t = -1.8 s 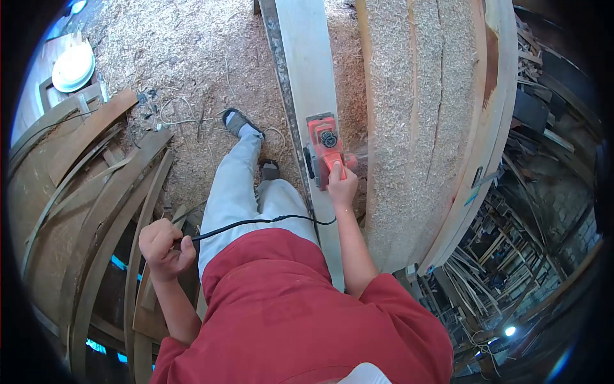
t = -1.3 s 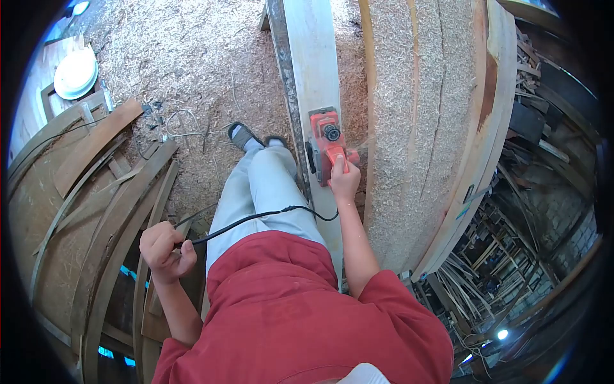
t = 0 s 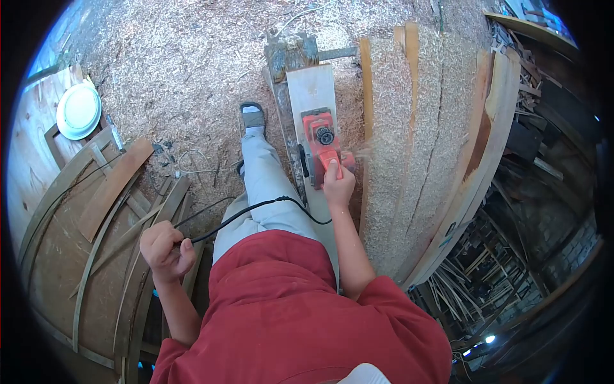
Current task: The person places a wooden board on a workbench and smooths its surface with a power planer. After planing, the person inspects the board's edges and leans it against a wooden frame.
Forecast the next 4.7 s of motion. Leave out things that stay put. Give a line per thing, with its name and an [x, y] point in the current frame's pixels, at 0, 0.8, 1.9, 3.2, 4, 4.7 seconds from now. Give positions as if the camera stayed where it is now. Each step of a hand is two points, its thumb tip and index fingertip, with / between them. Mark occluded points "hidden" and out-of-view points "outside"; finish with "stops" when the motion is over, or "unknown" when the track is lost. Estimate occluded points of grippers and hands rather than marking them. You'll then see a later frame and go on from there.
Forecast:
red electric planer: [321, 146] [312, 63] [344, 327] [348, 343] [355, 338] [367, 323]
black power cord: [264, 204] [234, 157] [236, 288] [303, 321] [320, 307] [311, 289]
left hand: [188, 236]/[177, 244] [143, 274]/[138, 283] [227, 383]/outside [296, 362]/[293, 361] [306, 341]/[306, 340] [327, 320]/[324, 317]
right hand: [334, 161]/[327, 173] [330, 51]/[320, 70] [366, 330]/[355, 325] [357, 345]/[353, 343] [362, 337]/[358, 337] [374, 322]/[370, 322]

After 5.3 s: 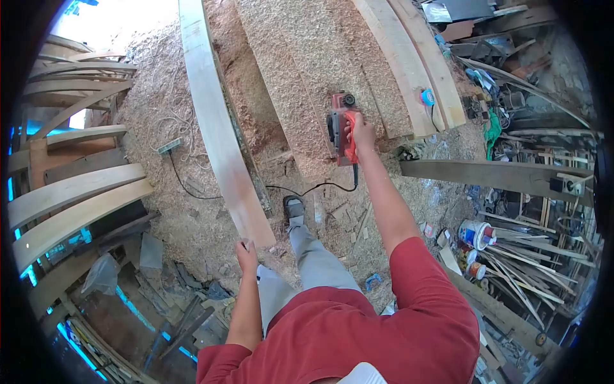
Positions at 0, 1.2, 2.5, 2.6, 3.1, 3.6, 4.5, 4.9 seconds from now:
long pale wooden board: [215, 120] [193, 191] hidden hidden [96, 373] [137, 255] [106, 286] hidden
left hand: [251, 241]/[245, 241] [233, 280]/[228, 267] unknown
right hand: [358, 112]/[347, 125] [261, 288]/[267, 262] unknown

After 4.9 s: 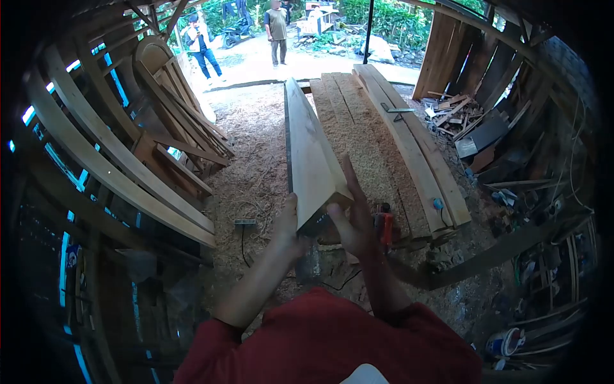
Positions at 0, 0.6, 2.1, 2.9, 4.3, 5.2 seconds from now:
long pale wooden board: [311, 156] [319, 139] [287, 138] [317, 162] [295, 183] [286, 165]
left hand: [295, 193]/[317, 190] [313, 166]/[328, 165] [281, 167]/[295, 162] [304, 196]/[321, 195] [252, 263]/[258, 265] [232, 200]/[235, 202]
right hand: [329, 206]/[346, 162] [323, 165]/[338, 131] [277, 171]/[300, 142] [347, 176]/[330, 163] [300, 255]/[310, 247] [292, 210]/[302, 207]

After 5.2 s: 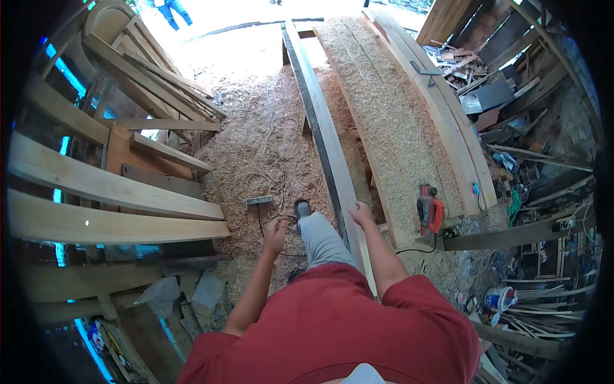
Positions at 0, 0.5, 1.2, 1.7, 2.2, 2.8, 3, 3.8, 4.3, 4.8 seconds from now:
long pale wooden board: [331, 149] [321, 105] [312, 84] [305, 78] [302, 77] [293, 58] [288, 49] [201, 25] [157, 24] [134, 17]
left hand: [285, 221]/[288, 220] [285, 124]/[288, 126] [308, 77]/[305, 81] [312, 83]/[303, 83] [307, 83]/[302, 82] [297, 69]/[293, 68] [297, 63]/[290, 62] [227, 46]/[205, 47] [188, 42]/[164, 46] [158, 28]/[136, 35]
right hand: [349, 209]/[357, 202] [332, 142]/[339, 141] [320, 115]/[327, 112] [311, 109]/[321, 103] [315, 105]/[319, 115] [314, 99]/[313, 114] [320, 87]/[319, 105] [265, 60]/[269, 80] [237, 59]/[242, 72] [213, 41]/[218, 55]

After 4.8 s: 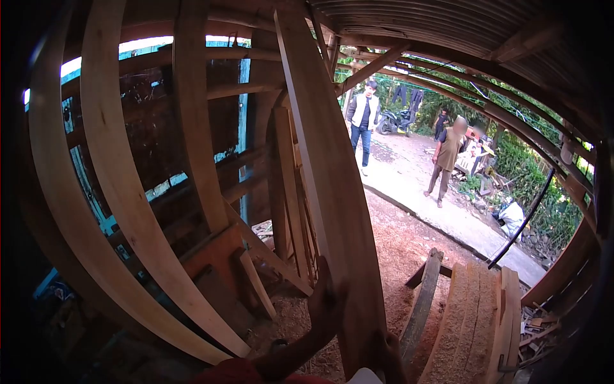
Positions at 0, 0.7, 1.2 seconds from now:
long pale wooden board: [336, 202] [304, 172] [285, 144]
left hand: [348, 285]/[321, 260] [321, 256]/[292, 231] [309, 222]/[276, 197]
right hand: [380, 330]/[370, 337] [364, 301]/[355, 310] [358, 266]/[351, 279]

